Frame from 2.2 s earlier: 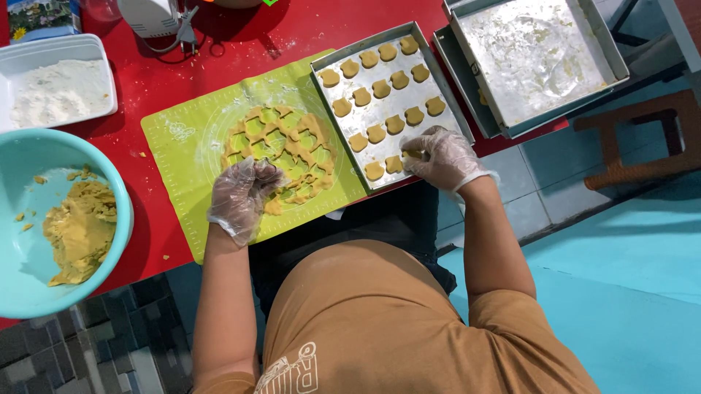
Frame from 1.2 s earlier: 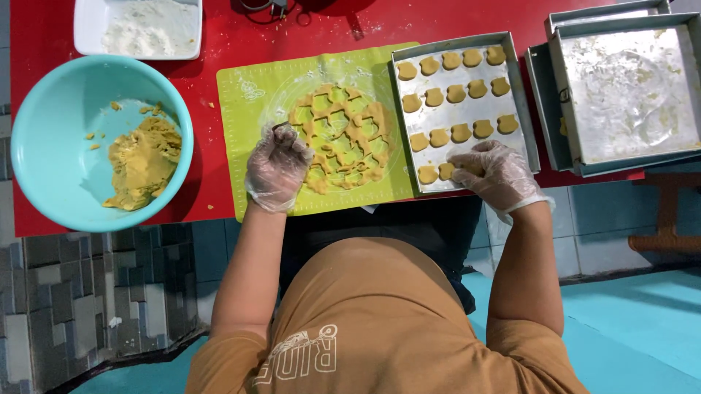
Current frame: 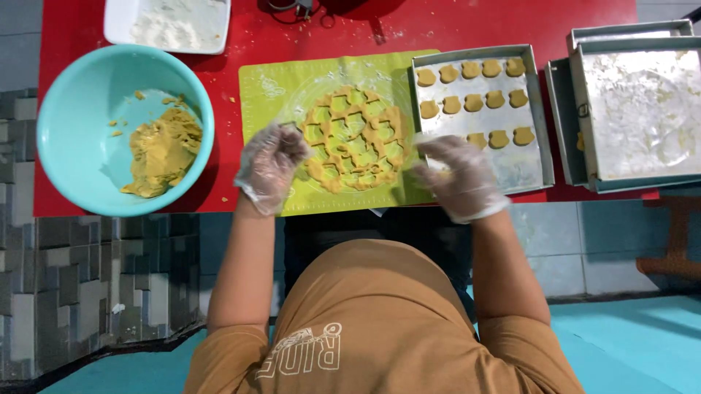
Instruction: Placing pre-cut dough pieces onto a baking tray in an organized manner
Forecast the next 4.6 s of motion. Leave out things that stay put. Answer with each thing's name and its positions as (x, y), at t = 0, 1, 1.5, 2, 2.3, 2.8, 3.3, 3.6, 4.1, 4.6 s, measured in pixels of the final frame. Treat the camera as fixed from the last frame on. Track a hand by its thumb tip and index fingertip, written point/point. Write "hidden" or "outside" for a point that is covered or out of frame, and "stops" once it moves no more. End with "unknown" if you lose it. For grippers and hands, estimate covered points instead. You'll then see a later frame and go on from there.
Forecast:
small metal cookie cutter: (288, 129) (324, 143) (320, 146) stops
lump of yellow dough scraps: (387, 150) (385, 154) (385, 153) (382, 158) (383, 161) (380, 164) (378, 151) (373, 156) stops
left hand: (281, 127)/(284, 133) (319, 134)/(319, 139) (313, 137)/(313, 140) stops
right hand: (413, 168)/(413, 149) (374, 128)/(377, 122) (378, 135)/(378, 129) (373, 141)/(361, 126) (377, 144)/(371, 127) (377, 125)/(379, 129) (389, 119)/(380, 96) (390, 114)/(394, 90) (402, 101)/(395, 87) (397, 108)/(395, 92)

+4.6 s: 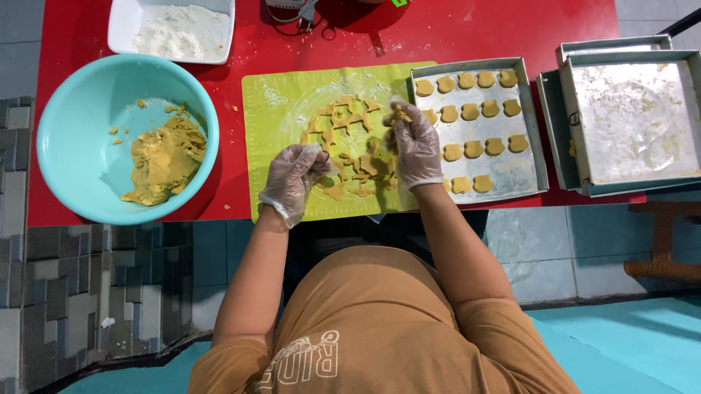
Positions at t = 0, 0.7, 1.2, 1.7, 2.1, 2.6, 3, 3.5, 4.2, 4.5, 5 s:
lump of yellow dough scraps: (372, 166) (372, 166) (367, 168) (366, 166) (361, 169) (374, 166) hidden hidden (377, 173) (384, 166) (397, 153)
right hand: (396, 119)/(395, 104) (433, 103)/(422, 133) (339, 199)/(360, 140) (362, 174)/(361, 160) (350, 173)/(339, 151) (368, 168)/(362, 154) (365, 182)/(369, 161) (365, 179)/(372, 166) (370, 177)/(376, 173) (375, 176)/(375, 169) (378, 172)/(382, 170)

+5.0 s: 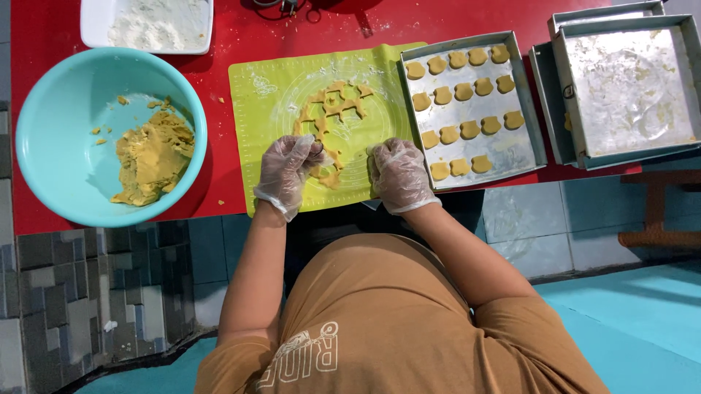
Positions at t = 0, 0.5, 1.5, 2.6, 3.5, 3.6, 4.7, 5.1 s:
small metal cookie cutter: (315, 149) (313, 149) (304, 149) (302, 148) (292, 140) (293, 140) (325, 152) (338, 157)
lump of yellow dough scraps: (390, 139) (404, 124) (405, 135) (335, 122) (319, 141) stops
left hand: (307, 140)/(306, 144) (305, 140)/(304, 146) (294, 141)/(293, 144) (289, 141)/(290, 144) (281, 142)/(286, 143) (281, 141)/(286, 143) (297, 139)/(298, 137) (335, 144)/(334, 148)
right hand: (372, 160)/(376, 157) (389, 121)/(381, 115) (413, 98)/(397, 129) (322, 134)/(331, 105) (357, 161)/(365, 154) (358, 169)/(369, 162) (302, 169)/(288, 180) (331, 168)/(324, 136)

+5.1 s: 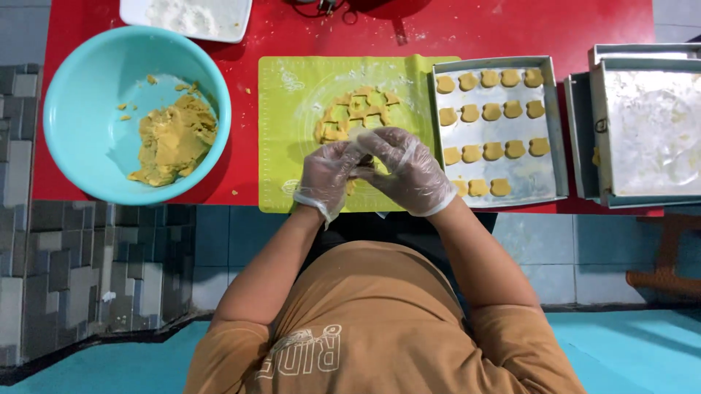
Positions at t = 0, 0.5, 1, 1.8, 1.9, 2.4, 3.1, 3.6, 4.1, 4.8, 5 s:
lump of yellow dough scraps: (344, 141) (344, 141) (344, 143) (355, 145) (357, 142) (360, 145) (325, 134) (325, 133) (327, 133) (315, 142) (315, 142)
small flattened dough piece: hidden hidden hidden hidden hidden hidden (407, 127) hidden hidden (386, 158) hidden
left hand: (360, 147)/(359, 151) (331, 137)/(322, 136) (345, 155)/(338, 133) (370, 154)/(364, 139) (368, 149)/(360, 129) (376, 155)/(371, 143) (339, 129)/(338, 124) (339, 131)/(332, 118) (342, 129)/(331, 115) (386, 180)/(382, 155) (379, 180)/(386, 148)
right hand: (354, 170)/(353, 138) (376, 172)/(372, 151) (371, 162)/(372, 132) (368, 149)/(364, 135) (374, 148)/(370, 134) (365, 152)/(364, 137) (416, 124)/(409, 121) (383, 168)/(373, 148) (389, 178)/(377, 143) (387, 185)/(392, 154) (383, 189)/(385, 156)

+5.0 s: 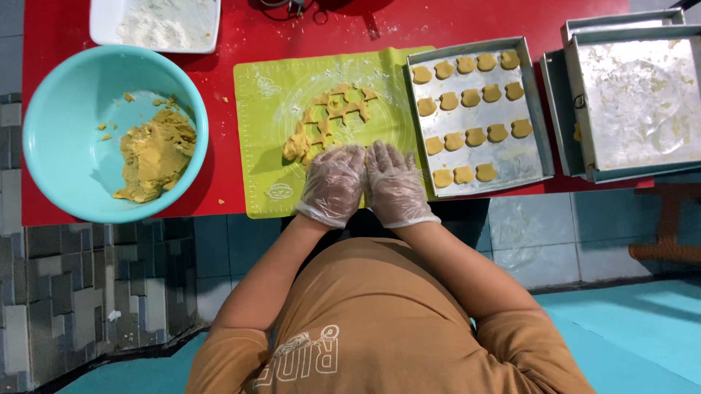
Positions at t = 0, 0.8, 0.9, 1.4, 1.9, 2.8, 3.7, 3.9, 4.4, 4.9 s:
left hand: (363, 179)/(366, 146) (351, 171)/(345, 136) (352, 168)/(347, 135) (355, 174)/(357, 138) (373, 158)/(357, 157) (380, 155)/(363, 155) (373, 161)/(352, 152) (383, 161)/(366, 159) (366, 174)/(358, 168) (371, 174)/(376, 144)
right hand: (367, 187)/(368, 154) (360, 187)/(356, 152) (362, 179)/(353, 151) (360, 182)/(373, 135) (361, 168)/(363, 140) (370, 170)/(376, 142) (367, 145)/(370, 141) (363, 172)/(367, 143) (366, 181)/(368, 145) (375, 174)/(370, 143)

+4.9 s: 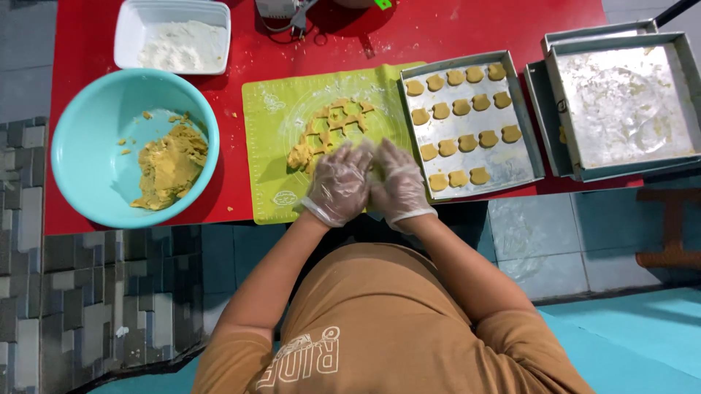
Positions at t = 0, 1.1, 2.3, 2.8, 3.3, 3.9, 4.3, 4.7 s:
left hand: (371, 179)/(374, 151) (394, 144)/(386, 100) (394, 134)/(387, 96) (385, 99)/(384, 93) (376, 97)/(378, 81) (364, 179)/(353, 162) (366, 174)/(353, 163) (362, 169)/(350, 171)
right hand: (375, 179)/(369, 150) (386, 180)/(379, 163) (401, 184)/(386, 168) (402, 181)/(390, 165) (390, 168)/(390, 154) (369, 173)/(374, 163) (372, 169)/(377, 169) (374, 169)/(375, 169)

